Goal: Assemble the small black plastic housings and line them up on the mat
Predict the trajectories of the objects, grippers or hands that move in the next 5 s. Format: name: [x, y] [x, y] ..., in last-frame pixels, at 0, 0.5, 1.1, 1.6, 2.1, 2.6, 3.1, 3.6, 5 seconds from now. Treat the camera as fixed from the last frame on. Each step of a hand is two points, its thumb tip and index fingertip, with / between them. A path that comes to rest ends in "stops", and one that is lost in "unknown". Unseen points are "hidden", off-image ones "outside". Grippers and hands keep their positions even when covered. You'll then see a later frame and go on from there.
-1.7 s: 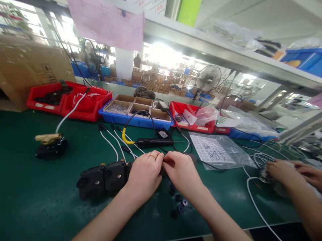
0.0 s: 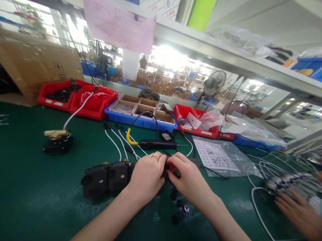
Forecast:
black plastic housing with white cable: [165, 173] [165, 172] [165, 172] [165, 173] [164, 173] [163, 172] [148, 170] stops
small round black cap: hidden hidden hidden hidden hidden hidden hidden [189, 182] [183, 162]
left hand: [157, 170]/[164, 165] [157, 171]/[165, 162] [158, 170]/[164, 164] [158, 170]/[165, 163] [159, 171]/[166, 163] [156, 171]/[164, 163] [153, 177]/[161, 160] [173, 170]/[176, 156] [175, 169]/[181, 160]
right hand: [172, 170]/[166, 169] [170, 166]/[168, 165] [170, 167]/[168, 167] [169, 165]/[170, 170] [170, 166]/[168, 169] [169, 162]/[169, 168] [179, 199]/[171, 193] [190, 187]/[187, 183] [188, 164]/[183, 161]

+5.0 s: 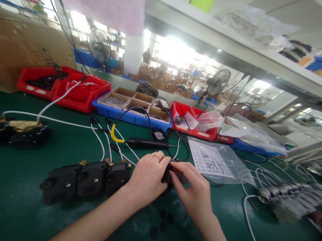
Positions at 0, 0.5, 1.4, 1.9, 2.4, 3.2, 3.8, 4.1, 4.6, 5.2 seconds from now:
black plastic housing with white cable: [168, 173] [168, 174] [169, 176] [168, 177] [159, 166] [154, 165] stops
black plastic housing with white cable: [184, 171] [184, 171] [184, 171] [184, 171] [184, 171] [185, 172] [191, 173] [192, 175] stops
small round black cap: hidden hidden hidden hidden hidden [197, 197] [202, 176] [197, 169] stops
left hand: [162, 174]/[170, 164] [161, 175]/[170, 165] [161, 175]/[170, 165] [161, 175]/[170, 166] [154, 166]/[160, 162] [175, 179]/[183, 161] [184, 174]/[189, 167] [183, 176]/[193, 167] [183, 177]/[191, 169] [185, 178]/[190, 169]
right hand: [175, 170]/[170, 166] [175, 169]/[167, 167] [177, 168]/[168, 168] [173, 169]/[168, 170] [175, 205]/[171, 200] [196, 203]/[195, 197] [203, 179]/[204, 174] [200, 172]/[196, 168] [198, 171]/[195, 173] [197, 169]/[196, 174]

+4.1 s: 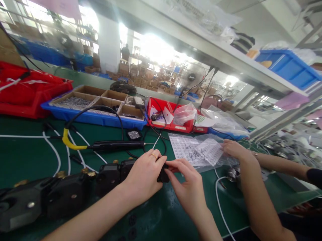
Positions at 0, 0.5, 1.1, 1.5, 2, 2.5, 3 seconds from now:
black plastic housing with white cable: [127, 169] [127, 169] [127, 169] [127, 169] [127, 169] [139, 177] [131, 175]
black plastic housing with white cable: [163, 173] [162, 174] [162, 175] [162, 172] [160, 174] [153, 176] [148, 175]
small round black cap: [166, 166] [165, 167] [166, 165] [165, 166] [162, 167] [158, 175] [153, 175]
left hand: [155, 176]/[165, 164] [156, 176]/[164, 166] [157, 177]/[163, 167] [154, 176]/[162, 166] [153, 176]/[161, 165] [137, 188]/[148, 161] [117, 185]/[132, 165]
right hand: [169, 168]/[164, 165] [167, 168]/[164, 170] [166, 166]/[166, 171] [167, 169]/[165, 162] [166, 169]/[161, 171] [158, 184]/[153, 165] [153, 181]/[149, 164]

